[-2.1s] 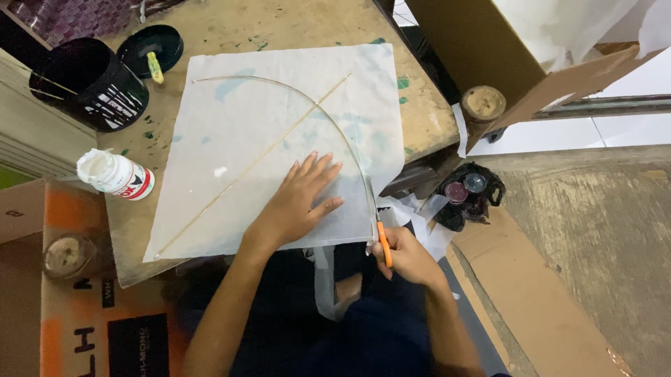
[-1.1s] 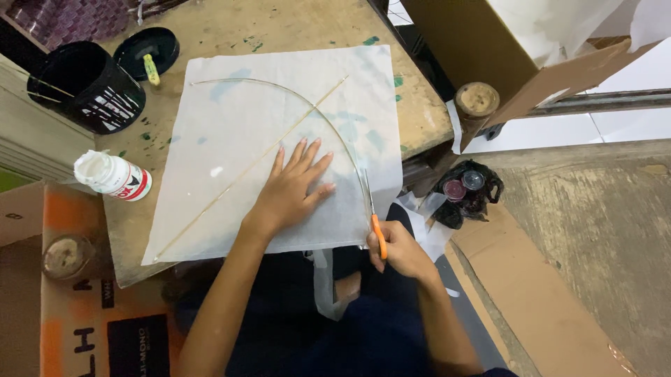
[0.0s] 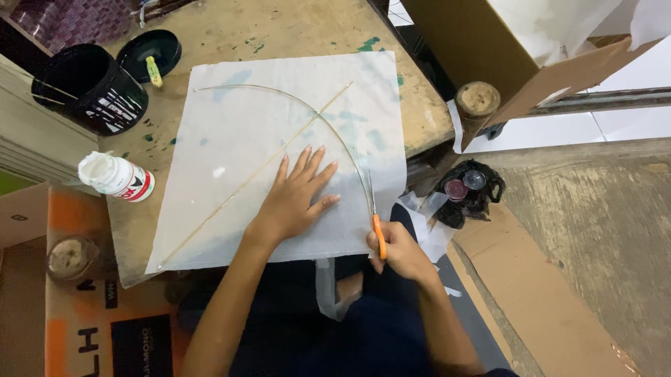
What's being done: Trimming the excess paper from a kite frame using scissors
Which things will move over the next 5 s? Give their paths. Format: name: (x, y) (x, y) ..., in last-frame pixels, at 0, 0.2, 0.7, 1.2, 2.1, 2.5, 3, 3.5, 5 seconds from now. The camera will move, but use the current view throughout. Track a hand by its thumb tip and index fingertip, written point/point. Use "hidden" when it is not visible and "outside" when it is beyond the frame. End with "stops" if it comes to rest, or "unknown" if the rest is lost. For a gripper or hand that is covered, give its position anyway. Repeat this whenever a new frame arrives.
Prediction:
white translucent kite paper: (281, 156) (281, 156) (282, 158) (281, 158) (283, 160) (284, 165) (283, 166) (284, 170) (285, 181)
thin bamboo kite frame: (297, 135) (297, 135) (298, 137) (297, 136) (298, 138) (300, 145) (300, 145) (302, 150) (303, 161)
left hand: (340, 197)/(337, 164) (340, 196)/(337, 164) (341, 200)/(339, 168) (340, 202)/(337, 168) (339, 179)/(333, 146) (340, 190)/(336, 157) (340, 190)/(335, 157) (342, 196)/(338, 163) (342, 211)/(339, 176)

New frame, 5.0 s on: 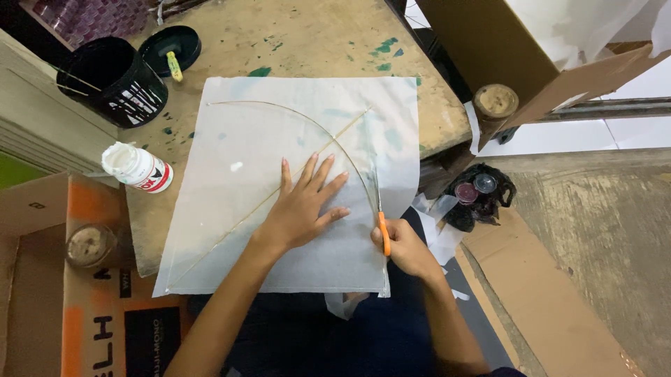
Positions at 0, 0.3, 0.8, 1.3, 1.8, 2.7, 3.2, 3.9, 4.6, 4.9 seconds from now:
white translucent kite paper: (292, 179) (291, 180) (292, 186) (291, 186) (292, 188) (292, 194) (294, 200) (290, 202) (289, 204) (291, 208)
thin bamboo kite frame: (311, 159) (310, 161) (312, 166) (312, 166) (314, 166) (315, 171) (317, 178) (310, 182) (311, 183) (313, 190)
left hand: (349, 210)/(347, 175) (349, 211)/(346, 177) (349, 215)/(347, 178) (355, 180)/(356, 151) (353, 181)/(353, 152) (354, 188)/(352, 157) (358, 197)/(355, 164) (351, 198)/(349, 165) (350, 199)/(349, 167) (352, 206)/(352, 174)

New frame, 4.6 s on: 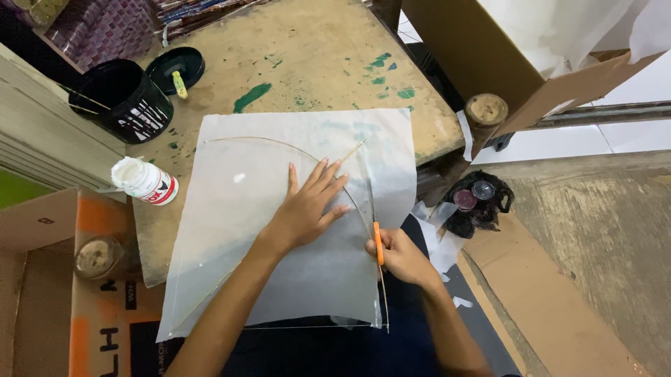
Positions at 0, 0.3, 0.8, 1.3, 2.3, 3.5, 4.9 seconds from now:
white translucent kite paper: (290, 214) (292, 218) (291, 218) (292, 220) (291, 223) (291, 227) (290, 233)
thin bamboo kite frame: (311, 194) (314, 200) (315, 198) (317, 201) (313, 207) (313, 216) (314, 223)
left hand: (350, 208)/(349, 178) (352, 215)/(352, 183) (352, 216)/(352, 183) (340, 209)/(351, 183) (341, 203)/(343, 177) (344, 215)/(346, 191) (345, 224)/(346, 198)

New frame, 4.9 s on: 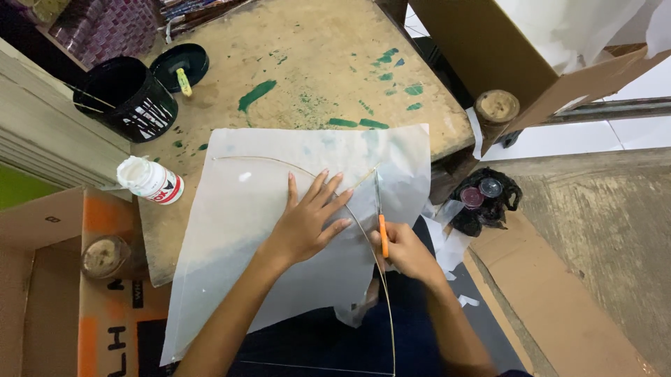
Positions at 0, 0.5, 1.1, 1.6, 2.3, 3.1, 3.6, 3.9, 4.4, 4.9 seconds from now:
orange-handled scissors: (382, 217) (381, 215) (381, 215) (381, 213) (380, 212) (383, 207) (383, 205) (383, 203) (382, 201) (387, 199)
left hand: (350, 221)/(351, 194) (351, 227)/(353, 198) (350, 230)/(352, 200) (343, 198)/(342, 172) (341, 201)/(344, 175) stops
right hand: (370, 235)/(379, 253) (370, 233)/(375, 251) (368, 232)/(376, 247) (366, 229)/(372, 244) (363, 228)/(369, 244) (368, 220)/(374, 239) (366, 222)/(374, 238) (367, 221)/(373, 236) (367, 219)/(374, 236) (374, 214)/(385, 235)

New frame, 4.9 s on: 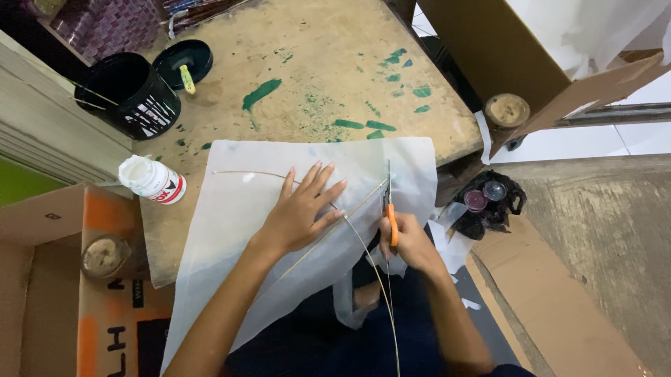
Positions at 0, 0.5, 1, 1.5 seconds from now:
right hand: (377, 221)/(388, 243) (383, 220)/(392, 240) (387, 218)/(387, 232) (392, 229)/(378, 226)

